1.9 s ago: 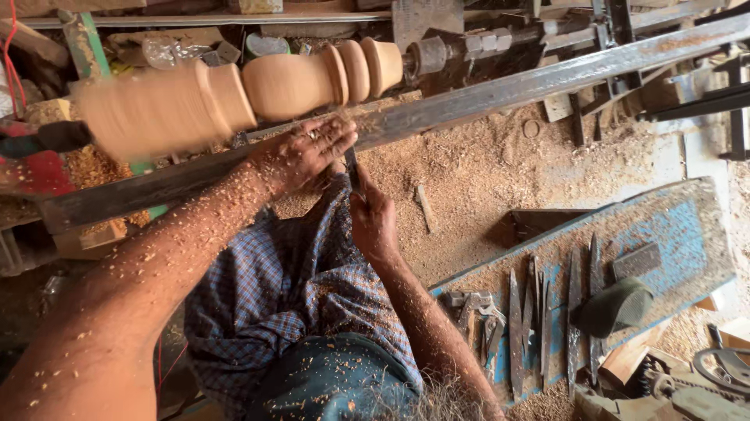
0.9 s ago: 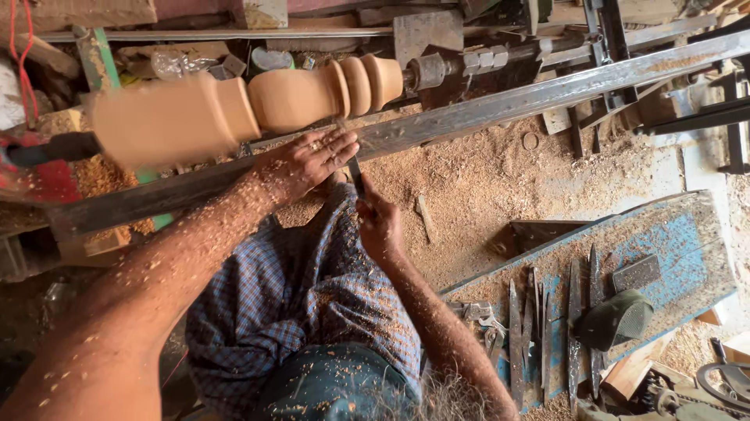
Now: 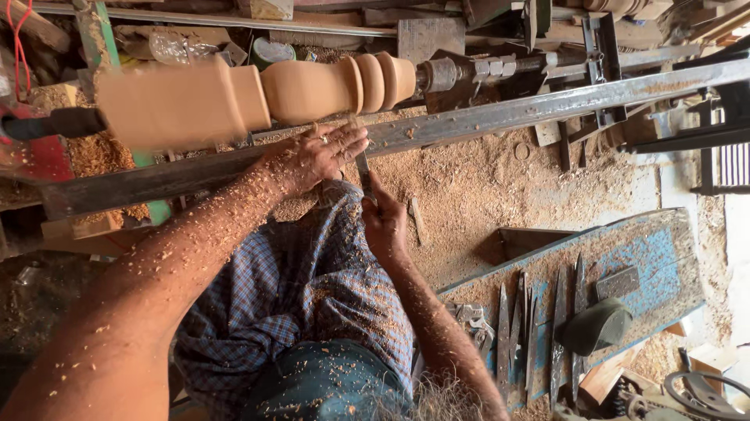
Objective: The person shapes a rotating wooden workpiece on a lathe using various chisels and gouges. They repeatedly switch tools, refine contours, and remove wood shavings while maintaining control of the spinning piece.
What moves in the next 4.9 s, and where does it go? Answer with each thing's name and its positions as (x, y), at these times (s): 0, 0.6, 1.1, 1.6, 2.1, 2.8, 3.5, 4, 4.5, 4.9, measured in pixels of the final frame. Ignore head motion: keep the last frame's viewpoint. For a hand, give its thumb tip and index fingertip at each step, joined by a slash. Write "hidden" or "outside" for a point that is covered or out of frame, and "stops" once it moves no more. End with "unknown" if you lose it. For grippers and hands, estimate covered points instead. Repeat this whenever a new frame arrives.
flat steel turning chisel: (363, 171) (369, 164) (357, 165) (360, 159) (369, 160) (348, 164) (365, 166) (353, 165) (361, 166) (367, 165)
left hand: (340, 174)/(365, 141) (340, 168)/(361, 139) (334, 155)/(358, 132) (336, 145)/(360, 127) (338, 142)/(361, 128) (329, 144)/(360, 130) (332, 164)/(359, 136) (326, 146)/(358, 132) stops
right hand: (365, 201)/(372, 173) (385, 189)/(380, 164) (363, 197)/(366, 169) (367, 194)/(368, 168) (383, 192)/(380, 168) (342, 196)/(355, 169) (379, 195)/(376, 168) (358, 202)/(364, 173) (370, 199)/(370, 171) (375, 198)/(377, 170)

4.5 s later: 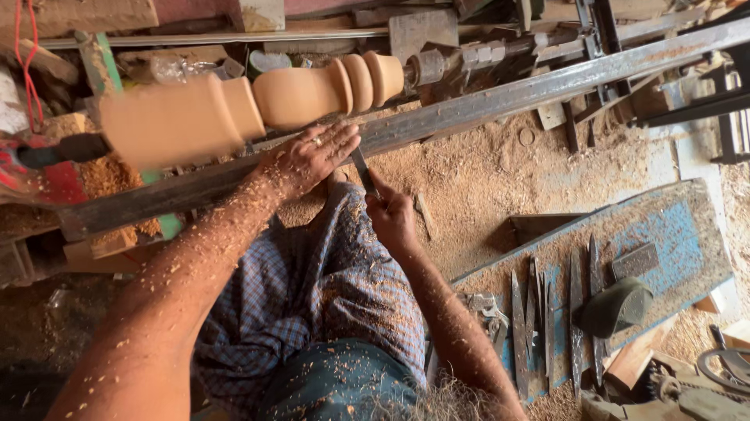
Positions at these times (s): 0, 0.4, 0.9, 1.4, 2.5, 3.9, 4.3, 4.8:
left hand: (332, 153)/(360, 138) (330, 158)/(362, 139) (332, 173)/(363, 142) (340, 178)/(363, 140) (327, 159)/(352, 140) (327, 152)/(348, 136) (328, 149)/(348, 132) (324, 148)/(347, 130)
right hand: (372, 203)/(371, 175) (377, 201)/(378, 174) (377, 201)/(378, 174) (379, 201)/(379, 176) (389, 191)/(382, 167) (382, 184)/(373, 159) (357, 195)/(358, 170) (381, 182)/(372, 155)

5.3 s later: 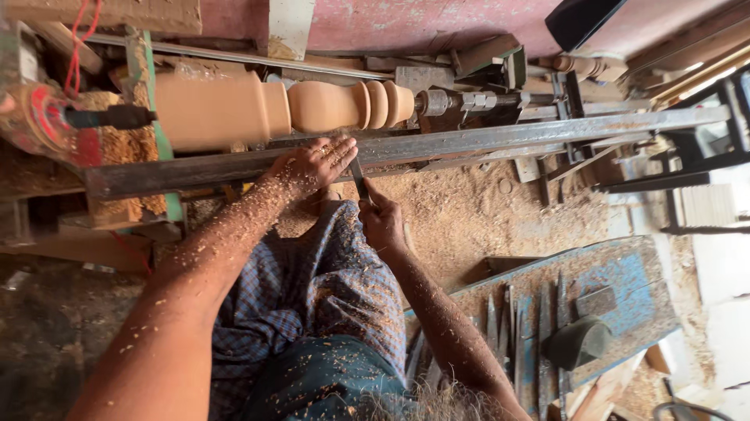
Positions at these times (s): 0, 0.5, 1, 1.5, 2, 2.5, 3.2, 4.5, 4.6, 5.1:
flat steel turning chisel: (357, 177) (365, 166) (348, 181) (339, 185) (330, 194) (326, 192) (323, 191) (338, 190) stops
left hand: (329, 161)/(352, 147) (330, 159)/(347, 147) (331, 167)/(346, 152) (350, 221)/(351, 219) (311, 190)/(333, 172) (313, 186)/(334, 168) (309, 187)/(329, 168) (317, 180)/(344, 163) stops
right hand: (363, 203)/(364, 181) (381, 193)/(372, 167) (353, 207)/(353, 182) (373, 210)/(364, 206) (324, 223)/(335, 195) (316, 221)/(327, 196) (323, 223)/(329, 196) (335, 217)/(342, 190) stops

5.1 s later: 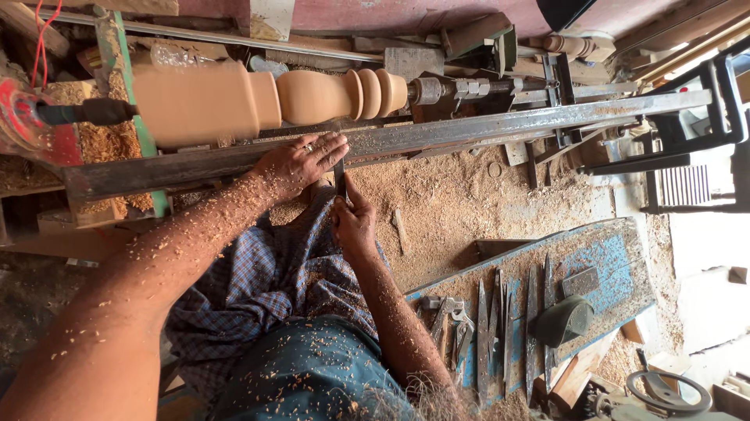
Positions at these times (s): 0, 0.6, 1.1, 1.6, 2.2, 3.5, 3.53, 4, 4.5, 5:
flat steel turning chisel: (340, 173) (337, 175) (334, 178) (335, 177) (331, 183) (375, 166) stops
left hand: (320, 166)/(345, 148) (317, 173)/(346, 145) (318, 173)/(346, 146) (324, 163)/(342, 144) (326, 182)/(337, 149) (344, 161)/(365, 144) (343, 162)/(364, 144) (340, 165)/(360, 143) (338, 171)/(357, 146) (332, 160)/(361, 145)
right hand: (336, 200)/(345, 174) (332, 197)/(343, 171) (325, 196)/(339, 173) (328, 201)/(340, 175) (324, 207)/(336, 181) (385, 187)/(381, 164) stops

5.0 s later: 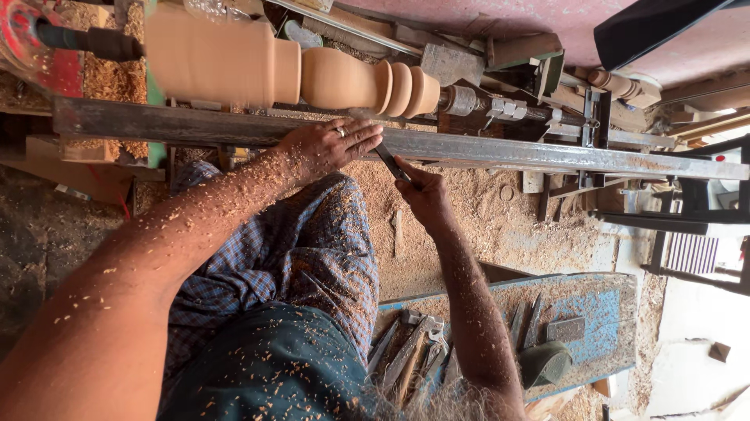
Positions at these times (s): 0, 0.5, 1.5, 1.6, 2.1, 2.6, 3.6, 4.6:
flat steel turning chisel: (389, 160) (395, 164) (389, 165) (389, 165) (380, 180) (324, 156) (400, 177) (389, 183)
left hand: (347, 148)/(380, 137) (353, 150)/(386, 136) (359, 155)/(378, 137) (360, 155)/(377, 138) (381, 166)/(397, 152) (420, 197)/(440, 184) (375, 166)/(392, 149) (374, 165)/(380, 152)
right hand: (398, 183)/(398, 159) (400, 187)/(401, 163) (396, 188)/(397, 164) (396, 187)/(396, 163) (349, 175)/(346, 153) (303, 168)/(303, 147) (407, 200)/(408, 177) (391, 204)/(397, 181)

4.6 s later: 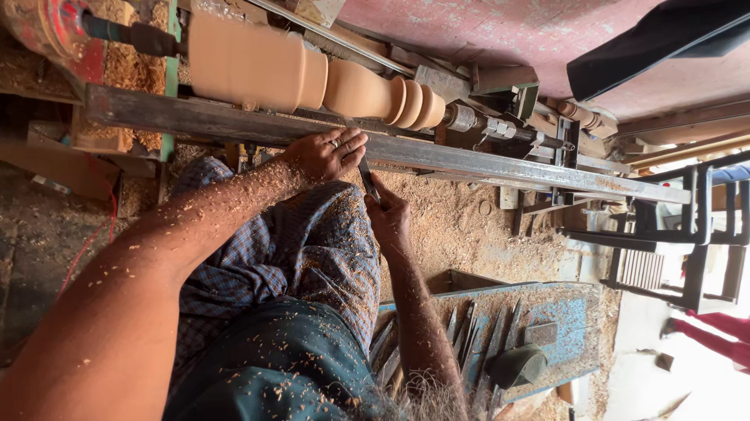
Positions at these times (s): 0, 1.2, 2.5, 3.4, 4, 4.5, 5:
flat steel turning chisel: (367, 178) (351, 178) (341, 162) (352, 161) (367, 166) (384, 163) (387, 164)
left hand: (352, 159)/(359, 147) (356, 160)/(348, 145) (337, 154)/(356, 136) (343, 149)/(363, 132) (348, 152)/(370, 139) (361, 150)/(384, 135) (361, 155)/(383, 136)
right hand: (367, 198)/(375, 176) (343, 196)/(355, 175) (331, 184)/(343, 161) (350, 185)/(357, 159) (369, 189)/(372, 162) (389, 185)/(388, 158) (392, 184)/(390, 158)

